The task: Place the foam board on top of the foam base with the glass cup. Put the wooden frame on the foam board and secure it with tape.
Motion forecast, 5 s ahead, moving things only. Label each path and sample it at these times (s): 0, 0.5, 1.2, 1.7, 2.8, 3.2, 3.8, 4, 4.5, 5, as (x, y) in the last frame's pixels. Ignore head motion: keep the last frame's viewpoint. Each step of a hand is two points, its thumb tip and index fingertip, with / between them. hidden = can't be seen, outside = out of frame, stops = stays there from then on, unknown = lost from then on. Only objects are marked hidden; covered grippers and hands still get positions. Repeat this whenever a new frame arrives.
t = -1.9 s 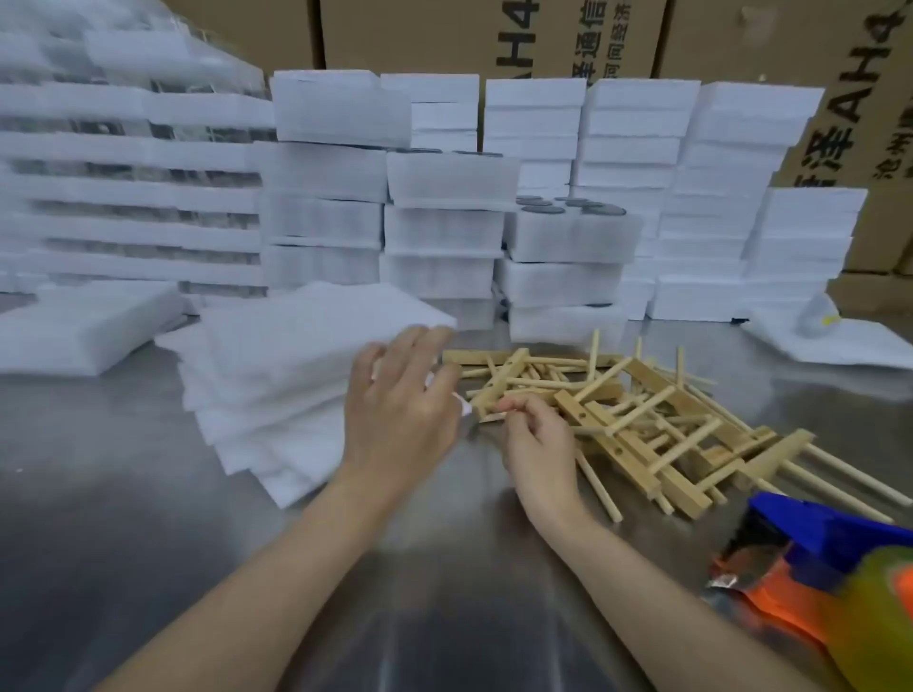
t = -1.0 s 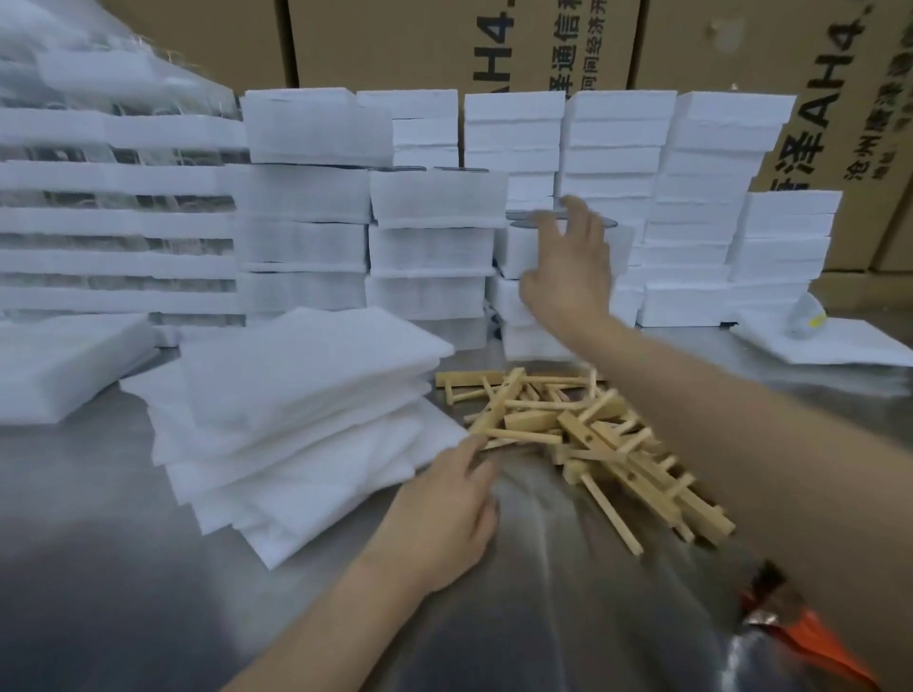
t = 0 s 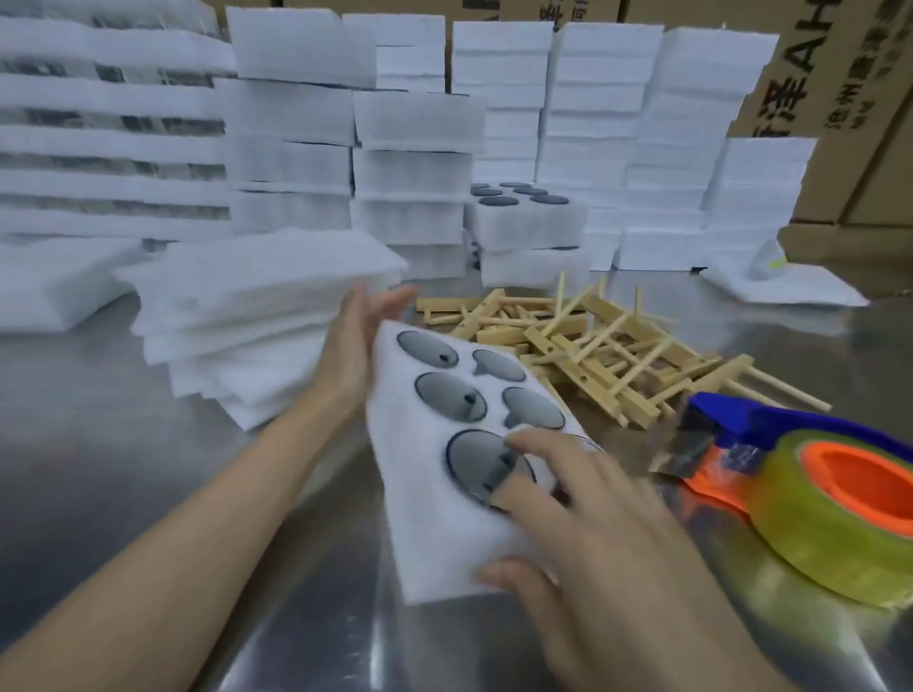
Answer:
white foam base with six glass cups: (468, 449) (453, 415) (484, 447) (484, 447) (484, 447) (482, 458) (490, 460) stops
thin white foam board: (274, 268) (274, 264) (494, 330) (484, 382) (474, 382) (480, 372) (478, 376) (480, 379) stops
wooden frame with three pegs: (613, 368) (613, 368) (613, 368) (613, 368) (613, 368) (613, 368) (613, 368) (613, 368) (614, 344) (545, 266)
left hand: (366, 280)/(415, 291) (347, 293)/(312, 268) (354, 313)/(371, 272) (349, 344)/(316, 291) (425, 352)/(438, 360) (432, 337)/(456, 351) (430, 359)/(413, 322) (451, 365)/(432, 327) (455, 379)/(432, 327) (455, 378)/(417, 324)
right hand: (474, 643)/(484, 547) (441, 491)/(453, 444) (569, 336)/(554, 289) (530, 356)/(517, 336) (526, 360)/(519, 327) (528, 364)/(531, 353) (533, 367)/(522, 372) (533, 374)/(536, 365) (614, 384)/(608, 358) (557, 300)/(550, 262)

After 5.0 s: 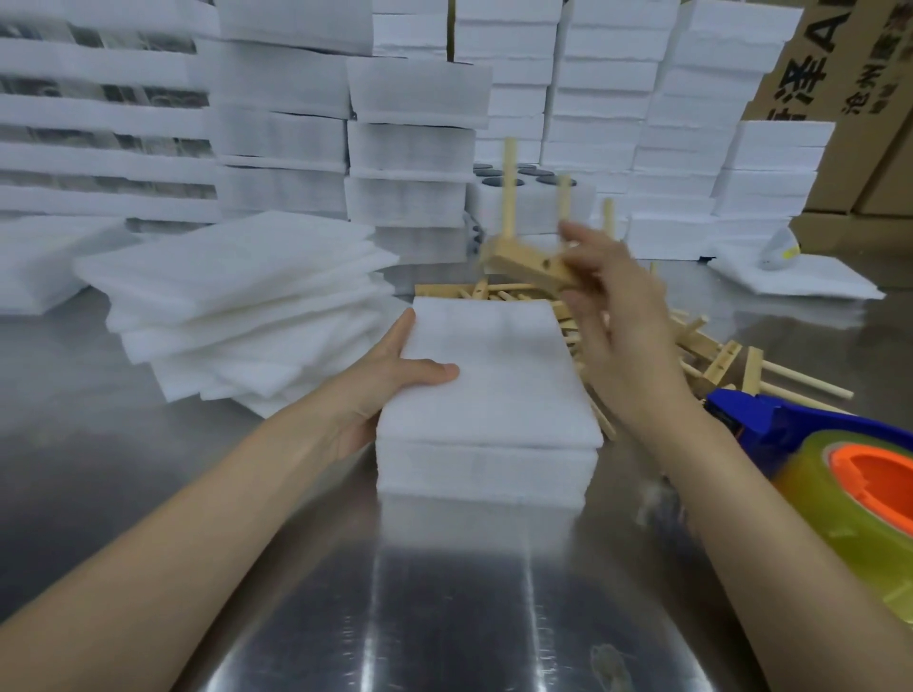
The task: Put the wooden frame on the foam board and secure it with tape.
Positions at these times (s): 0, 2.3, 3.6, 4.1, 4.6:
thin white foam board: (488, 371) (509, 385) stops
wooden frame with three pegs: (553, 250) (489, 356) (496, 358) stops
blue and orange tape dispenser: (827, 478) (827, 478) hidden hidden (589, 263)
left hand: (454, 370)/(414, 311) (432, 365)/(430, 325) unknown
right hand: (567, 286)/(560, 246) (483, 393)/(477, 388) unknown

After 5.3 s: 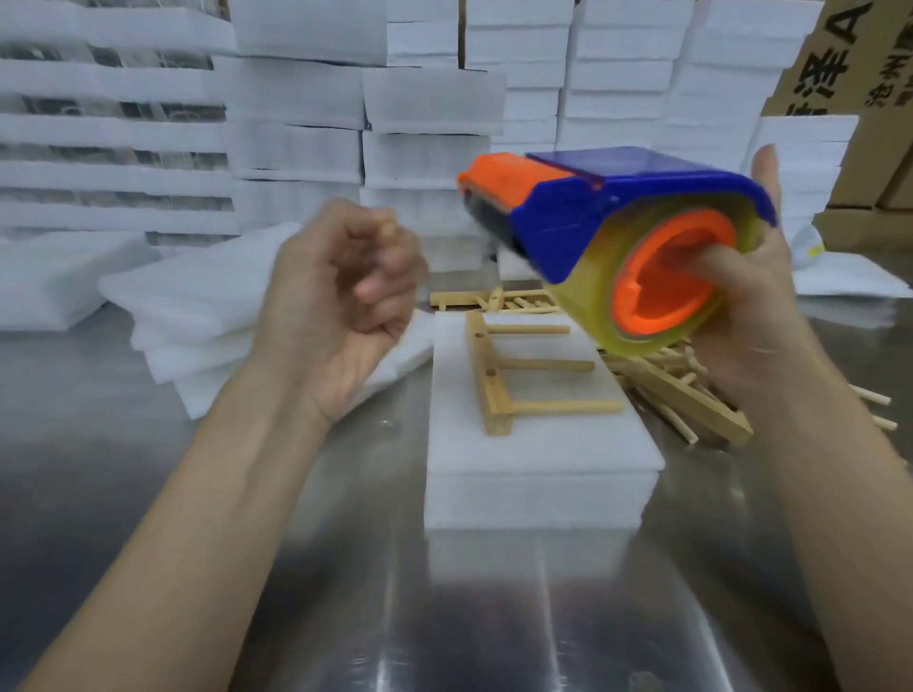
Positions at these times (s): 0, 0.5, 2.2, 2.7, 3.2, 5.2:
blue and orange tape dispenser: (628, 243) hidden (772, 307) (747, 320) (872, 324) outside

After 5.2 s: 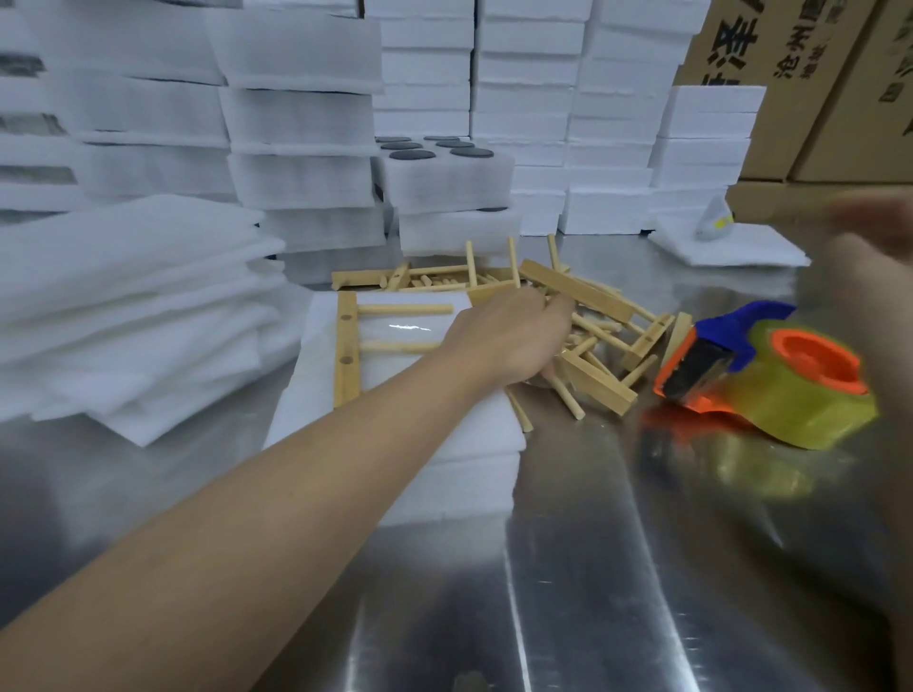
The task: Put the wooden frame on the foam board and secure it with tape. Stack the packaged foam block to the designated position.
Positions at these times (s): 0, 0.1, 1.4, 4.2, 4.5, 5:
white foam base with six glass cups: (435, 482) (435, 482) (435, 482) (404, 339) (623, 43) (594, 235)
thin white foam board: (392, 374) (392, 374) (392, 374) (387, 260) outside (583, 202)
wooden frame with three pegs: (375, 345) (375, 345) (375, 345) (390, 219) outside (576, 188)

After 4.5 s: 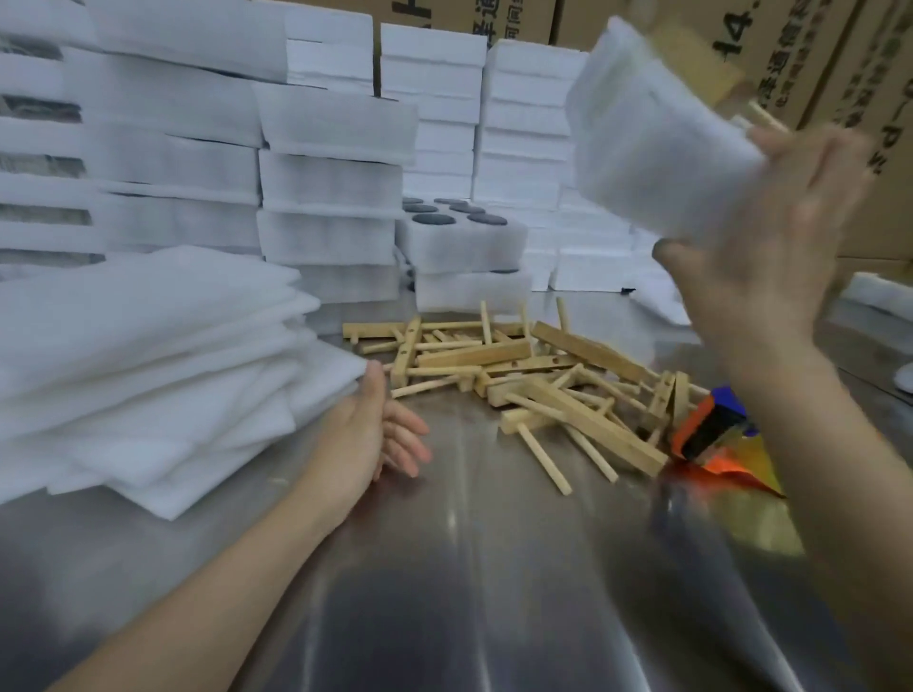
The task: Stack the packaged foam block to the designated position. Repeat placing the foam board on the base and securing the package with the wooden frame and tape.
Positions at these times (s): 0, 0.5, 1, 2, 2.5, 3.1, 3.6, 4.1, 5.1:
white foam base with six glass cups: (659, 154) (596, 298) (561, 295) (571, 309) stops
thin white foam board: (682, 103) (585, 267) (554, 272) (568, 287) stops
wooden frame with three pegs: (710, 78) (579, 255) (549, 263) (559, 276) stops
white foam base with six glass cups: (461, 235) (461, 235) (461, 235) (483, 385) (446, 476) (465, 542) stops
thin white foam board: (135, 307) (135, 307) (135, 307) (135, 307) (131, 295) (399, 313) (448, 360) (456, 410) (445, 414)
left hand: (370, 355)/(428, 436) (394, 368)/(423, 442) (395, 375)/(424, 445) (342, 342)/(373, 313) (181, 345)/(179, 320) (332, 327)/(368, 340) (362, 380)/(356, 302) (326, 395)/(386, 379) (381, 421)/(387, 380)
right hand: (675, 234)/(763, 138) (600, 305)/(602, 261) (575, 301)/(567, 276) (492, 466)/(504, 407) (423, 444)/(465, 489) (578, 328)/(535, 346) (523, 397)/(520, 357) (522, 345)/(496, 334) (507, 419)/(481, 392)

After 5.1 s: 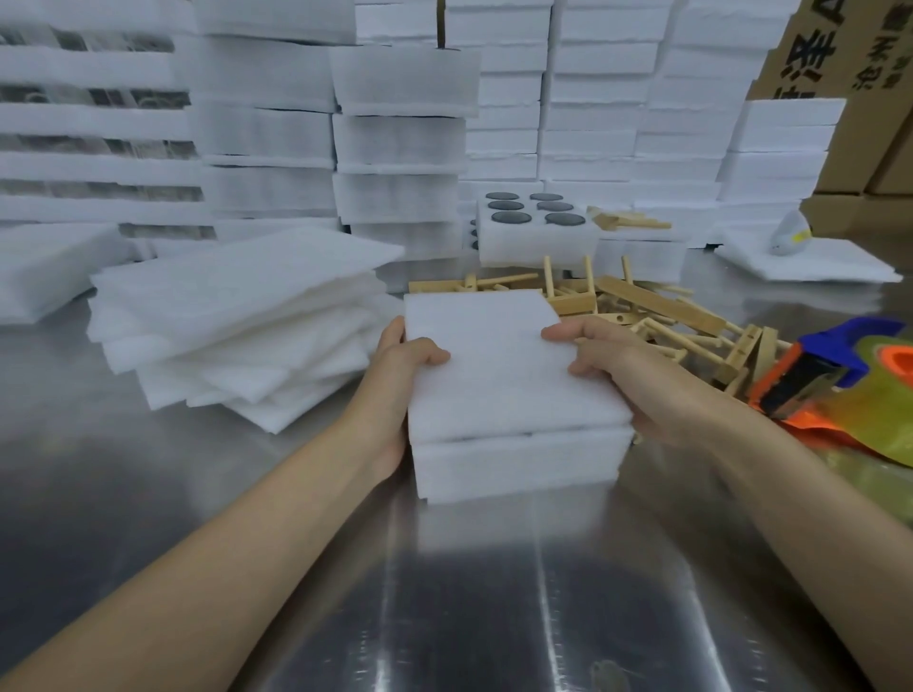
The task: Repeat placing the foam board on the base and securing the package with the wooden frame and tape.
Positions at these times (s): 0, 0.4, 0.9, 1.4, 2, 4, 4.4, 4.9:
wooden frame with three pegs: (662, 304) (662, 304) (662, 304) (639, 299) (638, 317) (498, 350) stops
left hand: (444, 359)/(449, 323) (455, 357)/(445, 323) (466, 329)/(423, 306) (474, 354)/(449, 329) (472, 355)/(451, 328) unknown
right hand: (566, 362)/(540, 336) (564, 359)/(533, 317) (566, 361)/(534, 325) (633, 330)/(617, 305) (645, 305)/(630, 288) unknown

